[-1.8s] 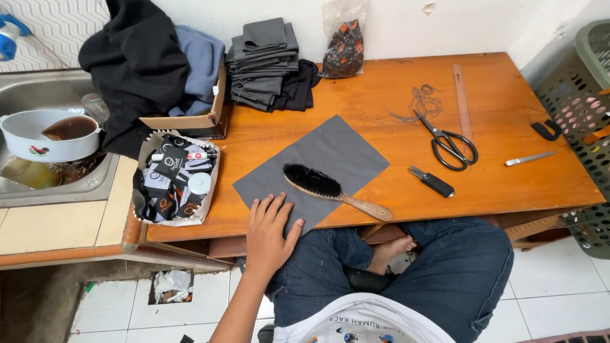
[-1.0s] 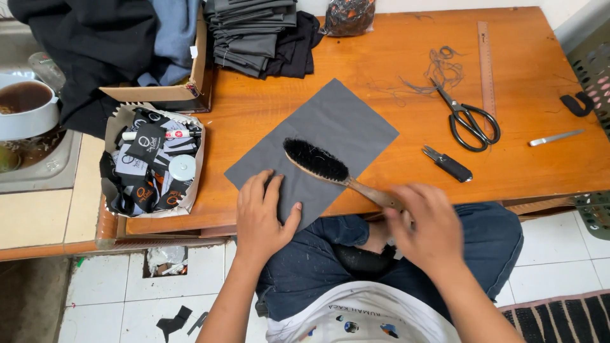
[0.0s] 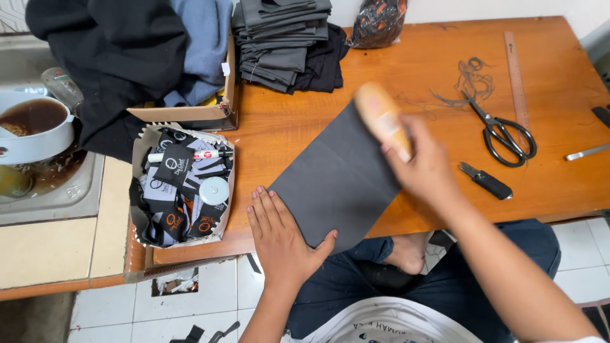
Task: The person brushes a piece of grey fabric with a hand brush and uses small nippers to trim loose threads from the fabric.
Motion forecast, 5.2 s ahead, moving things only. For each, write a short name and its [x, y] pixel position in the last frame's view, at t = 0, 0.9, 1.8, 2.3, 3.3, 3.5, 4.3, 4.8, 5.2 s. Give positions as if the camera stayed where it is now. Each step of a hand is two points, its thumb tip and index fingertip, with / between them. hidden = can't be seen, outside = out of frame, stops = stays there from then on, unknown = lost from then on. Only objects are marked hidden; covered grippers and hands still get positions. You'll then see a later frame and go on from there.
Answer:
grey fabric piece: [335, 179] [350, 179] [350, 179] [354, 176] [359, 180] [357, 178] [353, 186] [366, 190] [365, 188]
wooden hand brush: [391, 131] [440, 94] [354, 150] [370, 215] [365, 188] [323, 192] [428, 116] [504, 131] [454, 146]
left hand: [336, 229]/[272, 192] [336, 229]/[277, 192] [342, 238]/[281, 191] [338, 239]/[290, 192] [341, 241]/[282, 192] [338, 243]/[278, 196] [341, 247]/[291, 194] [344, 249]/[303, 196] [341, 250]/[325, 206]
right hand: [387, 148]/[399, 121] [437, 106]/[438, 88] [356, 158]/[351, 138] [385, 229]/[372, 208] [374, 201]/[370, 181] [335, 204]/[327, 186] [425, 129]/[428, 111] [499, 143]/[504, 126] [457, 157]/[455, 137]

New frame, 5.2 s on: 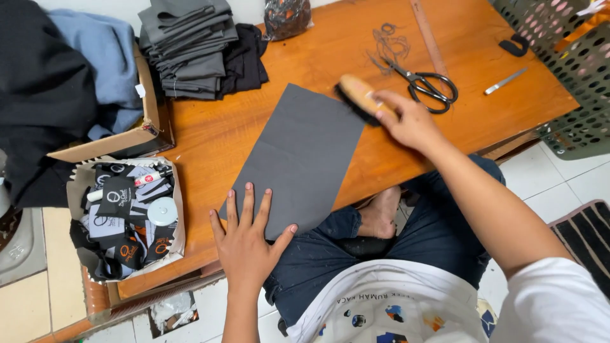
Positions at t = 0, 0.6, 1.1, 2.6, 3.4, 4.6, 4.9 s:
grey fabric piece: [295, 162] [293, 167] [294, 168] [274, 170] [279, 168] [277, 176] [282, 176]
wooden hand brush: [372, 105] [332, 77] [362, 67] [404, 134] [362, 129] [310, 169] [330, 125]
left hand: [294, 225]/[269, 190] [292, 229]/[249, 193] [292, 229]/[250, 193] [298, 212]/[240, 197] [318, 214]/[254, 193] [300, 201]/[244, 181] [301, 201]/[245, 181]
right hand: [379, 114]/[373, 96] [334, 84]/[331, 70] [364, 74]/[350, 63] [411, 151]/[404, 116] [372, 146]/[357, 129] [331, 182]/[309, 170] [341, 136]/[321, 123]

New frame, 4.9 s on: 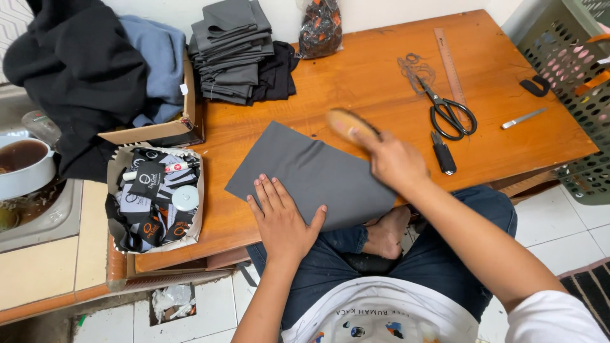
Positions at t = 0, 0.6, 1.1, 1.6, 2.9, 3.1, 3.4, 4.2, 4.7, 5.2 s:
grey fabric piece: [310, 181] [314, 179] [307, 183] [313, 175] [276, 173] [276, 173] [275, 180] stops
wooden hand brush: [362, 137] [358, 108] [305, 134] [335, 102] [417, 152] [361, 173] [395, 153] [327, 167] [312, 151] [321, 145]
left hand: [325, 207]/[274, 181] [326, 214]/[276, 184] [290, 193]/[253, 169] [295, 194]/[254, 169] [307, 171]/[269, 147] [314, 178]/[286, 153] [314, 178]/[279, 159] [320, 180]/[281, 158] stops
right hand: [372, 148]/[353, 135] [362, 119]/[346, 105] [318, 143]/[296, 135] [344, 115]/[327, 102] [428, 172]/[422, 147] [375, 195]/[361, 171] [401, 171]/[392, 149] [338, 187]/[320, 164] [324, 173]/[307, 147] [327, 164]/[317, 141]

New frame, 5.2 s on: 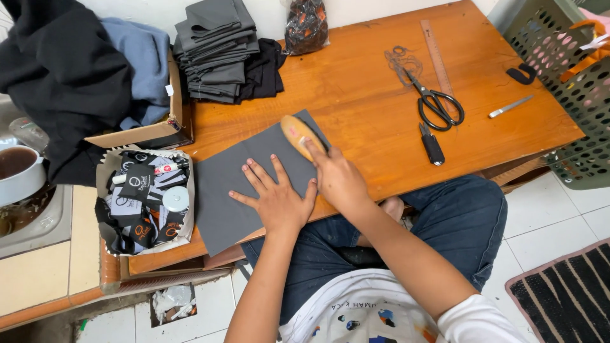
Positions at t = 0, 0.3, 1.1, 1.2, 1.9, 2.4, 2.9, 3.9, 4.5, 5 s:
grey fabric piece: [269, 181] [267, 180] [270, 180] [269, 182] [268, 182] [269, 182] [269, 183] [285, 173] [283, 185] [278, 188]
wooden hand brush: [311, 147] [348, 145] [363, 143] [361, 142] [324, 150] [323, 138] [392, 123] [367, 145] stops
left hand: [313, 180]/[272, 159] [313, 180]/[271, 159] [313, 181]/[272, 160] [313, 181]/[272, 160] [316, 185]/[272, 161] [316, 186]/[273, 162] [315, 187]/[275, 162] [329, 195]/[297, 157] [331, 208]/[296, 168] [342, 214]/[350, 219]
right hand: [317, 166]/[307, 142] [353, 168]/[347, 141] [365, 162]/[359, 137] [365, 166]/[359, 139] [333, 168]/[321, 146] [331, 156]/[319, 134] [395, 139]/[385, 122] [377, 190]/[373, 175] [411, 184]/[413, 166] [434, 154]/[435, 146]

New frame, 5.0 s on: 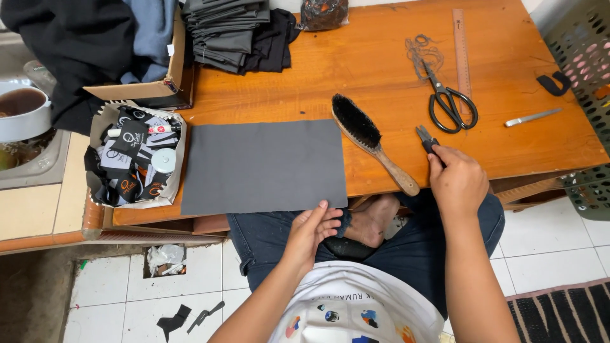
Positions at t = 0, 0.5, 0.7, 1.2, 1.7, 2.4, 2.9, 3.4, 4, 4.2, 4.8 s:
grey fabric piece: [265, 167] [277, 181] [284, 186] [286, 190] [309, 226] [323, 263] [324, 275] [324, 271] [329, 277] [324, 280] [331, 280]
small black thread nippers: [429, 143] [407, 221] [390, 230] [385, 228] [411, 234] [421, 272] [420, 266] [398, 271] [401, 274] [393, 280] [399, 277]
left hand: [325, 203]/[333, 209] [337, 222]/[344, 237] [345, 225]/[346, 245] [355, 232]/[349, 230] [321, 203]/[320, 197] [291, 252]/[287, 244] [298, 281]/[289, 217] [295, 246]/[322, 255] [343, 301]/[345, 259] [340, 279]/[337, 272] [350, 284]/[334, 278]
right hand: [432, 156]/[435, 148] [406, 228]/[402, 218] [374, 231]/[380, 237] [359, 231]/[375, 236] [383, 236]/[400, 241] [391, 271]/[409, 281] [387, 269]/[405, 277] [369, 276]/[389, 284] [368, 279]/[389, 286] [363, 284]/[384, 292] [395, 285]/[376, 267]

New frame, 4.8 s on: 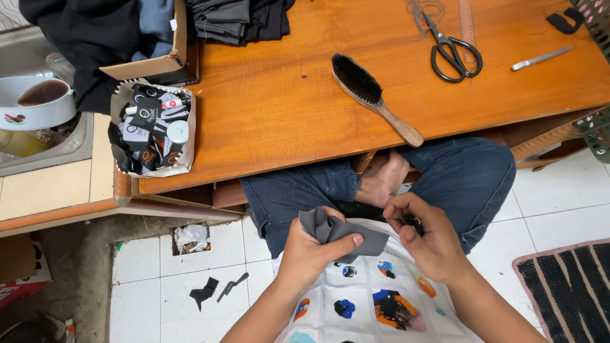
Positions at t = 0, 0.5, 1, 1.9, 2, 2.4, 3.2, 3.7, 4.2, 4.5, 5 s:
small black thread nippers: [410, 224] [375, 233] stops
left hand: [361, 237]/[344, 233] [363, 239]/[359, 232] [365, 239]/[356, 229] [368, 237]/[358, 229] [367, 237]/[359, 229] [368, 238]/[360, 230] stops
right hand: [405, 229]/[386, 218] [386, 218]/[398, 247] stops

